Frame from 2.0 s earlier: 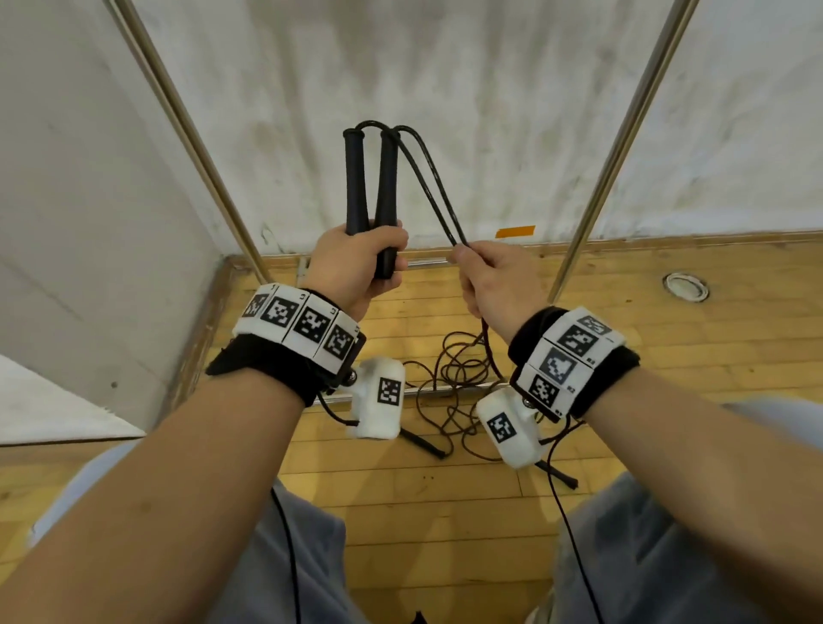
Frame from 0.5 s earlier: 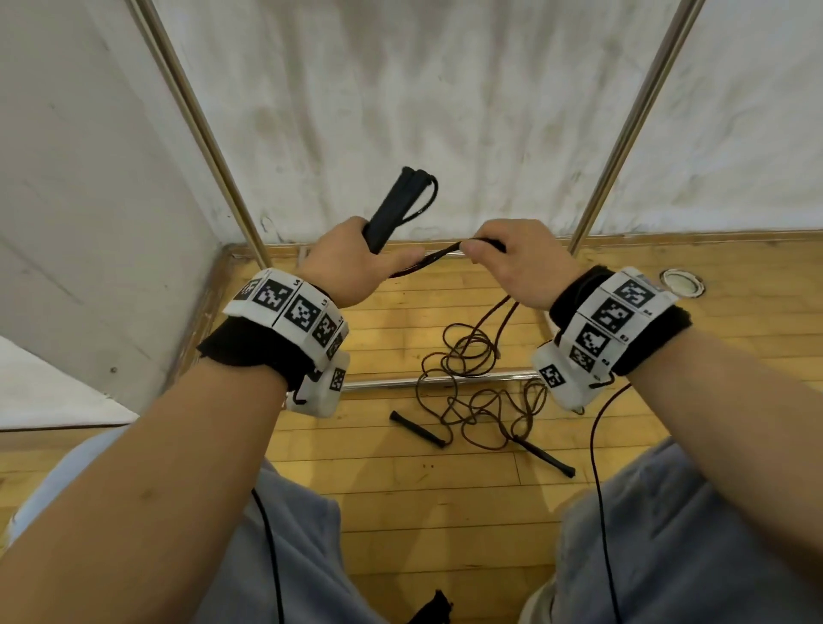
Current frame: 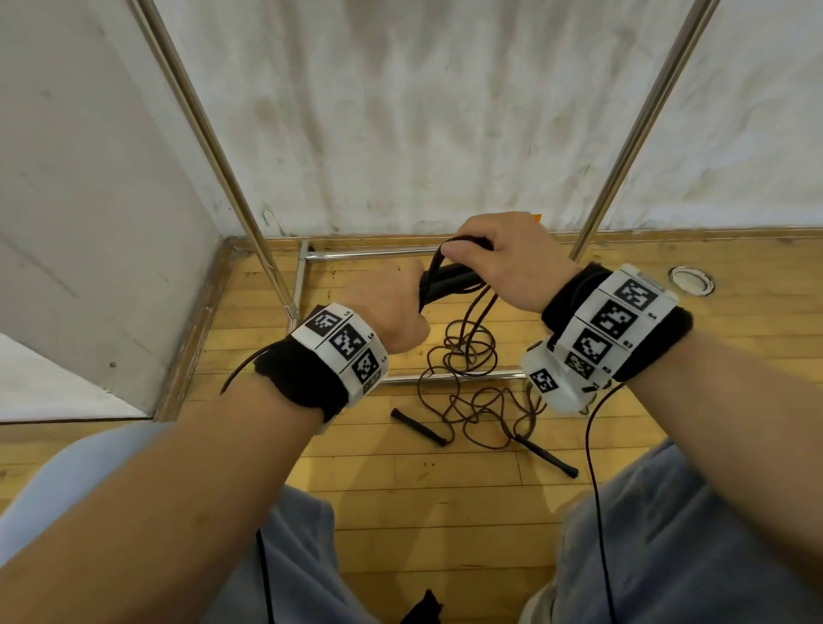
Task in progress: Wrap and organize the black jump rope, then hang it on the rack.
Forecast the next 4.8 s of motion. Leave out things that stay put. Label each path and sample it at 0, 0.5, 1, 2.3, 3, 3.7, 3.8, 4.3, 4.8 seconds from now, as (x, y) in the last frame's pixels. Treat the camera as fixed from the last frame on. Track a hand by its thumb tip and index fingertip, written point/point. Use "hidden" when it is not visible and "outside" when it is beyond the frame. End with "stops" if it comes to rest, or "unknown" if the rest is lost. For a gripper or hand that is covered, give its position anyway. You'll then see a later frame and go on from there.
black jump rope: (440, 282) (458, 263) (430, 220) (428, 259) (436, 311) (461, 299) (457, 286) (427, 235) (389, 196)
left hand: (417, 315)/(421, 279) (443, 302)/(464, 271) (429, 276)/(437, 236) (413, 293)/(403, 266) (412, 319)/(409, 307) (443, 319)/(444, 286) (443, 309)/(447, 271) (436, 267)/(421, 251) (404, 233)/(392, 215)
right hand: (442, 239)/(452, 260) (480, 226)/(470, 233) (444, 244)/(442, 277) (408, 289)/(425, 327) (428, 252)/(433, 274) (458, 241)/(473, 272) (459, 249)/(468, 274) (434, 260)/(445, 309) (436, 270)/(429, 292)

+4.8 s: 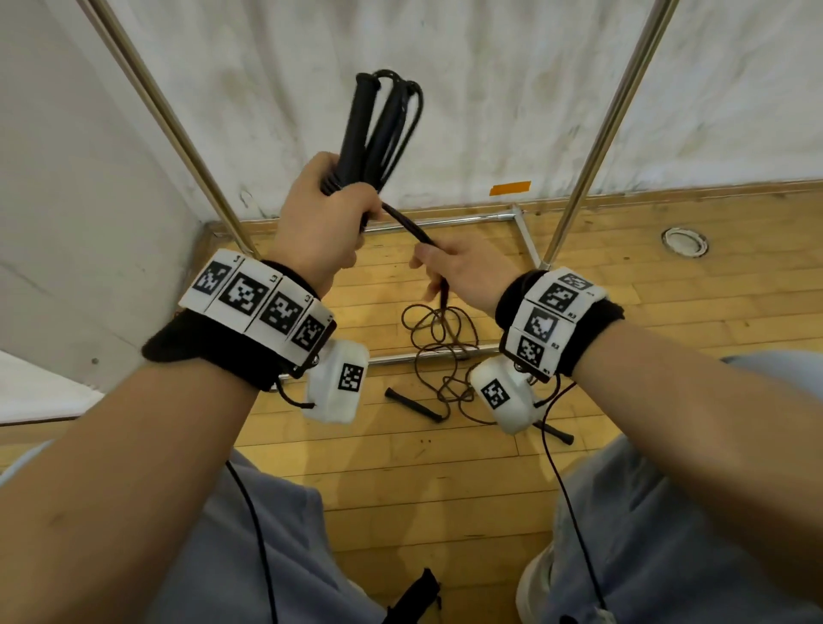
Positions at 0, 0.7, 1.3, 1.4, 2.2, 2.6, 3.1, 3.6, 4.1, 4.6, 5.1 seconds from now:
black jump rope: (360, 165) (400, 247) (443, 288) (448, 283) (416, 204) (403, 181) (366, 159) (401, 256) (433, 284) (446, 260) (417, 192)
left hand: (377, 205)/(364, 185) (393, 260)/(371, 246) (427, 302)/(416, 284) (432, 300)/(422, 284) (421, 226)/(419, 193) (419, 205)/(408, 199) (374, 183)/(359, 175) (384, 274)/(382, 254) (445, 309)/(439, 284) (455, 274)/(451, 271) (431, 205)/(430, 186)
right hand: (416, 244)/(411, 268) (399, 252)/(410, 286) (445, 204)/(458, 228) (457, 200)/(467, 228) (416, 228)/(427, 269) (428, 239)/(424, 241) (412, 230)/(423, 250) (418, 254)/(428, 269) (432, 239)/(439, 257) (459, 223)/(454, 232) (440, 219)/(434, 250)

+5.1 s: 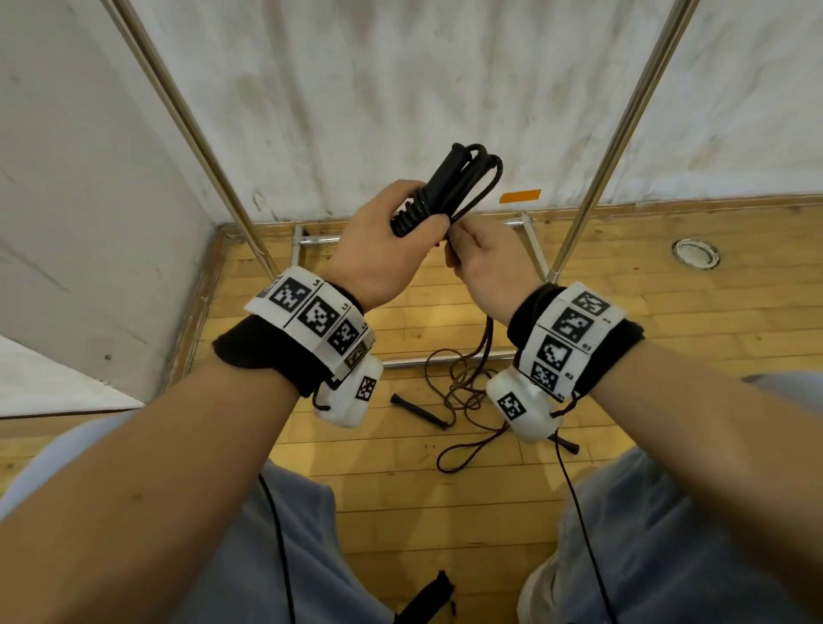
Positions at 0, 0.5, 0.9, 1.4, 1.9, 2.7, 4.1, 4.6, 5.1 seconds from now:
black jump rope: (428, 199) (415, 184) (416, 200) (437, 276) (460, 269) (418, 197) (437, 292) (460, 275) (446, 208)
left hand: (442, 212)/(441, 193) (425, 193)/(416, 176) (419, 214)/(408, 179) (435, 295)/(433, 276) (469, 282)/(459, 277) (426, 193)/(423, 185) (456, 306)/(444, 291) (476, 288)/(465, 284) (463, 217)/(446, 224)
right hand: (450, 226)/(443, 256) (445, 219)/(429, 244) (433, 203)/(469, 247) (441, 219)/(456, 254) (459, 205)/(476, 243) (443, 227)/(432, 242) (424, 262)/(452, 272) (451, 227)/(481, 255) (475, 206)/(468, 231)

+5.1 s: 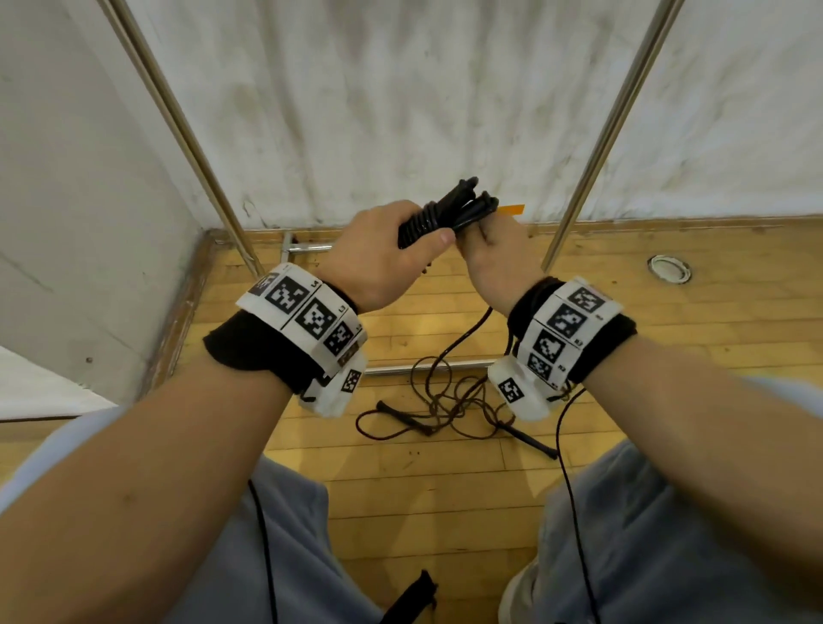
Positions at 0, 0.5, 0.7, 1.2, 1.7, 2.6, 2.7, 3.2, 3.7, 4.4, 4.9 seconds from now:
black jump rope: (433, 219) (414, 214) (412, 226) (398, 256) (432, 289) (419, 230) (412, 227) (384, 222) (403, 269) (432, 281) (419, 230)
left hand: (448, 227)/(433, 234) (426, 220)/(420, 200) (418, 234)/(405, 212) (399, 267)/(393, 251) (440, 302)/(439, 280) (439, 234)/(426, 235) (432, 230)/(416, 232) (400, 229)/(384, 207) (410, 280)/(405, 270) (452, 292)/(445, 279) (438, 240)/(427, 231)
right hand: (461, 218)/(454, 241) (436, 232)/(428, 253) (428, 243)/(433, 261) (425, 259)/(436, 275) (433, 249)/(443, 272) (445, 231)/(443, 250) (441, 233)/(441, 263) (430, 255)/(426, 278) (427, 264)/(438, 276) (430, 238)/(447, 243) (448, 229)/(435, 250)

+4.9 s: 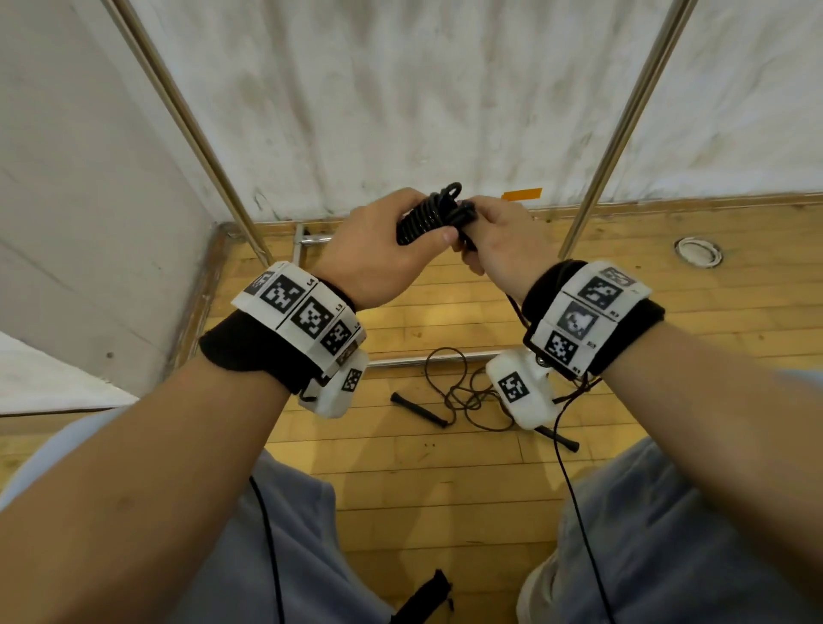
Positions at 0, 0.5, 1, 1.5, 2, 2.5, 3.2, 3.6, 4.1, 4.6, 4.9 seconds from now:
black jump rope: (428, 216) (424, 205) (425, 212) (422, 210) (423, 226) (415, 217) (426, 213) (430, 232) stops
left hand: (449, 226)/(437, 217) (443, 211)/(425, 190) (421, 238)/(412, 202) (431, 229)/(410, 215) (444, 252)/(438, 224) (443, 236)/(425, 210) (438, 228)/(425, 200) (434, 245)/(447, 228) (445, 254)/(430, 230) (455, 246)/(460, 240) (440, 241)/(441, 228)
right hand: (459, 214)/(446, 237) (461, 217)/(450, 235) (443, 211)/(474, 244) (426, 204)/(452, 243) (438, 209)/(437, 226) (433, 192)/(450, 235) (435, 203)/(447, 253) (443, 218)/(440, 226) (440, 222)/(453, 252) (438, 220)/(455, 250) (444, 218)/(464, 251)

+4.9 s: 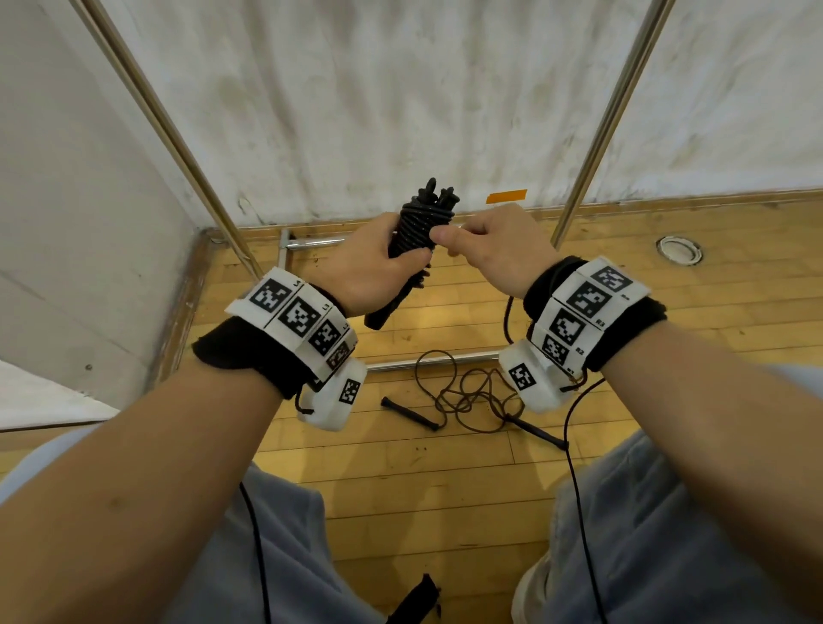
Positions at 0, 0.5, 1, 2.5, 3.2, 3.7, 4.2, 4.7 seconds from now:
black jump rope: (413, 235) (427, 220) (433, 230) (417, 234) (407, 224) (405, 230) (401, 233) (413, 228)
left hand: (426, 245)/(427, 232) (427, 242)/(416, 225) (435, 227)/(444, 215) (425, 231)/(445, 218) (442, 235)/(414, 205) (426, 237)/(407, 207) (432, 266)/(436, 251) (429, 230)/(434, 210)
right hand: (430, 222)/(450, 255) (422, 220)/(466, 260) (448, 180)/(474, 227) (434, 208)/(439, 238) (407, 213)/(410, 240) (414, 209)/(413, 238) (407, 227)/(416, 250) (427, 199)/(430, 222)

